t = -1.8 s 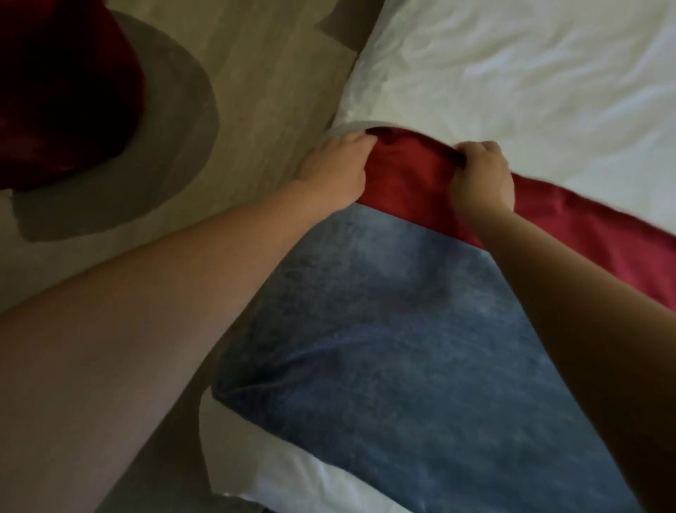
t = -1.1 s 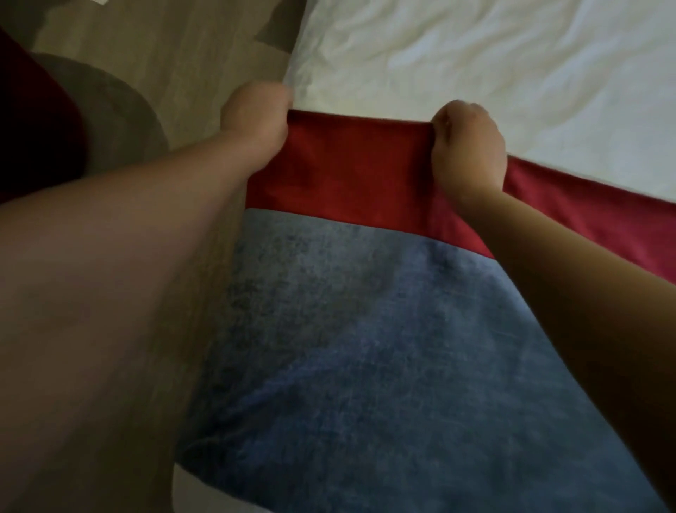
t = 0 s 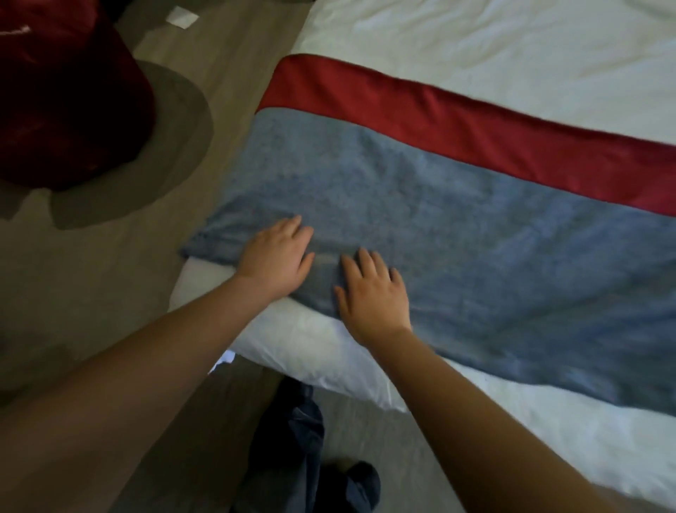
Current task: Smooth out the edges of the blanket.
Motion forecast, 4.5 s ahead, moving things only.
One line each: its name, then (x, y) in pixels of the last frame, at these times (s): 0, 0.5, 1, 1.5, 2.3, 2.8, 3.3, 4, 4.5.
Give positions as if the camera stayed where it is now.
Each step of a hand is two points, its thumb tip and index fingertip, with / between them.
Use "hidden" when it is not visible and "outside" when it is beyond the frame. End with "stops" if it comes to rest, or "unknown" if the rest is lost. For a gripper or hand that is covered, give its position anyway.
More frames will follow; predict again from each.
blue-gray blanket with red stripe: (465, 222) (471, 234) (435, 223) (392, 215) (364, 216) (370, 218) (423, 234) (597, 274) (592, 259)
left hand: (310, 253)/(305, 231) (274, 293)/(284, 267) (231, 250)/(236, 247) (198, 275)/(210, 266) (183, 301)/(188, 298) (186, 288)/(187, 290) (233, 313)/(239, 309) (390, 336)/(369, 337) (408, 216)/(398, 214)
right hand: (335, 285)/(346, 258) (410, 334)/(399, 315) (400, 323)/(392, 306) (317, 291)/(312, 278) (331, 307)/(319, 309) (307, 301)/(312, 303) (370, 350)/(358, 335) (481, 382)/(475, 374) (526, 271)/(509, 260)

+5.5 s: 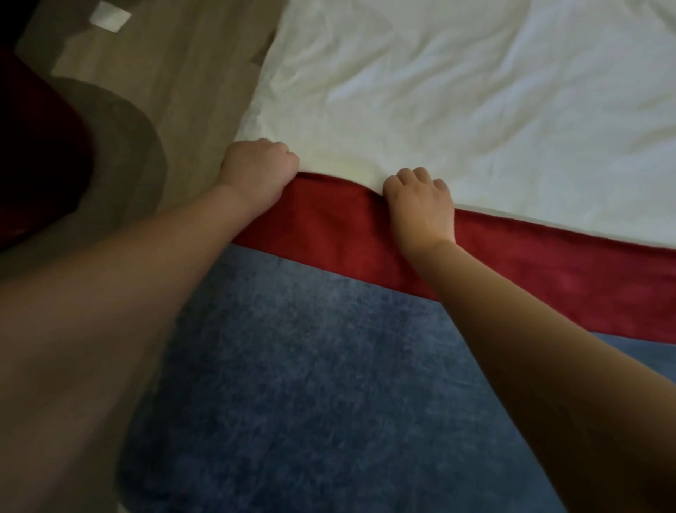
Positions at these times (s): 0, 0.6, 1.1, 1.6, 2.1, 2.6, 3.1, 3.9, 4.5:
blue-gray blanket with red stripe: (407, 349) (401, 341) (440, 337) (540, 360) (613, 376) (657, 380) (649, 367) outside outside
left hand: (270, 165)/(274, 164) (328, 163)/(323, 153) (369, 158)/(368, 152) (529, 194)/(515, 193) outside/(671, 227) outside outside outside outside
right hand: (405, 195)/(396, 193) (422, 185)/(428, 178) (490, 185)/(501, 198) (667, 224)/(673, 246) outside outside outside outside outside

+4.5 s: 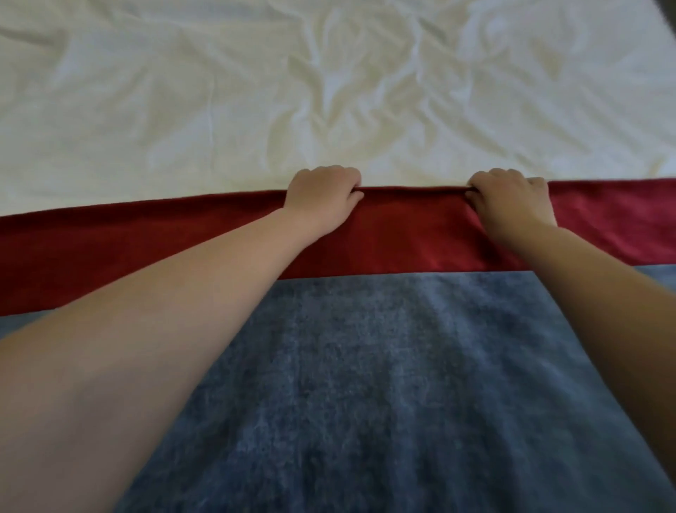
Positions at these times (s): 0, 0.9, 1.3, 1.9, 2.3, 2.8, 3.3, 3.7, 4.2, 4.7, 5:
blue-gray blanket with red stripe: (338, 344) (456, 328) (459, 325) (522, 321) (519, 321) (541, 332) (456, 316) (456, 316) (499, 332) (520, 369) (512, 377)
left hand: (361, 185)/(350, 189) (536, 173)/(525, 176) (560, 167)/(539, 171) (653, 153)/(636, 162) (650, 164)/(627, 163) outside/(659, 143) outside outside outside outside outside
right hand: (472, 185)/(478, 191) (607, 175)/(606, 177) (613, 173)/(615, 178) outside outside outside outside outside outside outside outside

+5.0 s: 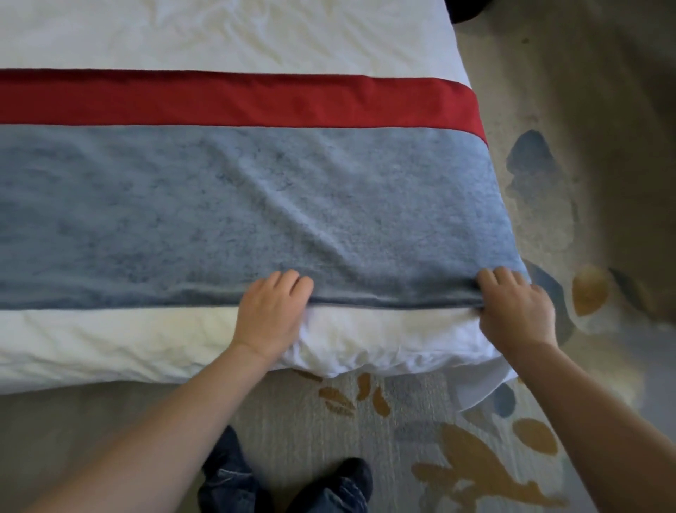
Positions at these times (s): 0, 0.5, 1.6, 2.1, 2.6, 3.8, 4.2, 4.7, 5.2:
blue-gray blanket with red stripe: (238, 190) (176, 196) (28, 202) (174, 191) (259, 173) (297, 163) (305, 158) (285, 159) (207, 177)
left hand: (285, 309)/(297, 302) (195, 331)/(195, 323) (31, 300)/(28, 301) (209, 129)/(213, 130) (288, 85)/(287, 78) (321, 66)/(318, 77) (352, 78)/(344, 81) (293, 77)/(286, 79) (170, 81)/(171, 80)
right hand: (501, 309)/(489, 291) (292, 321)/(272, 316) (115, 305)/(120, 301) (288, 131)/(295, 136) (328, 86)/(329, 79) (406, 78)/(409, 82) (440, 82)/(442, 83) (436, 77)/(437, 84) (244, 72)/(248, 74)

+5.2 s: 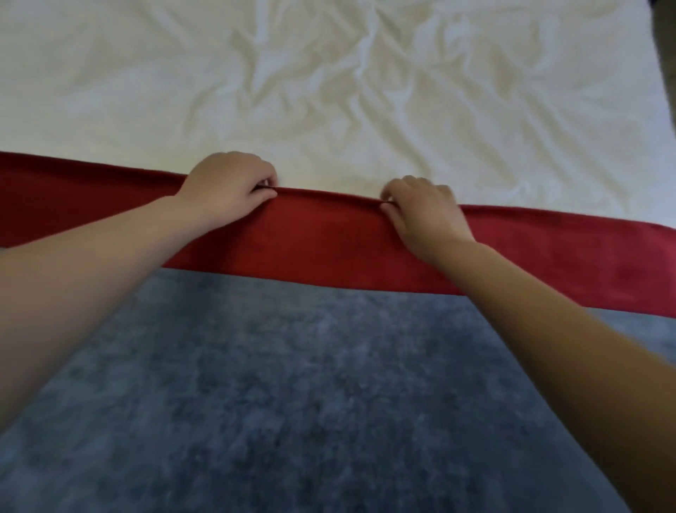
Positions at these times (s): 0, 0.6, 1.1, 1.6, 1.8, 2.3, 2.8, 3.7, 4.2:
blue-gray blanket with red stripe: (312, 344) (199, 329) (151, 322) (131, 310) (143, 307) (59, 302) outside outside outside
left hand: (272, 191)/(272, 187) (218, 170)/(215, 170) (148, 154)/(153, 158) (75, 155)/(83, 157) (84, 149)/(92, 152) outside outside outside outside
right hand: (384, 198)/(385, 193) (346, 185)/(350, 180) (246, 171)/(248, 171) (154, 162)/(166, 158) (158, 155)/(171, 156) (110, 155)/(128, 154) (25, 146)/(47, 150) outside outside

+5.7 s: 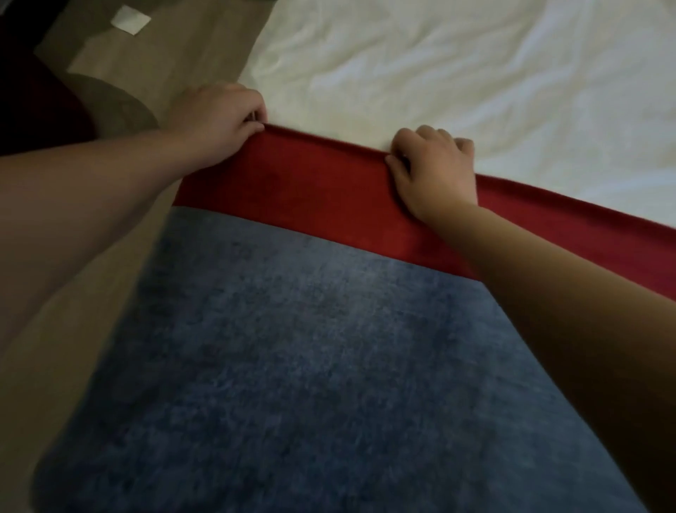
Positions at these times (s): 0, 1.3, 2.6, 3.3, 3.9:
blue-gray blanket with red stripe: (386, 328) (370, 378) (376, 431) (525, 445) (661, 509)
left hand: (261, 120)/(260, 117) (223, 187)/(200, 163) outside outside outside
right hand: (393, 149)/(400, 151) (285, 215)/(323, 181) outside outside outside

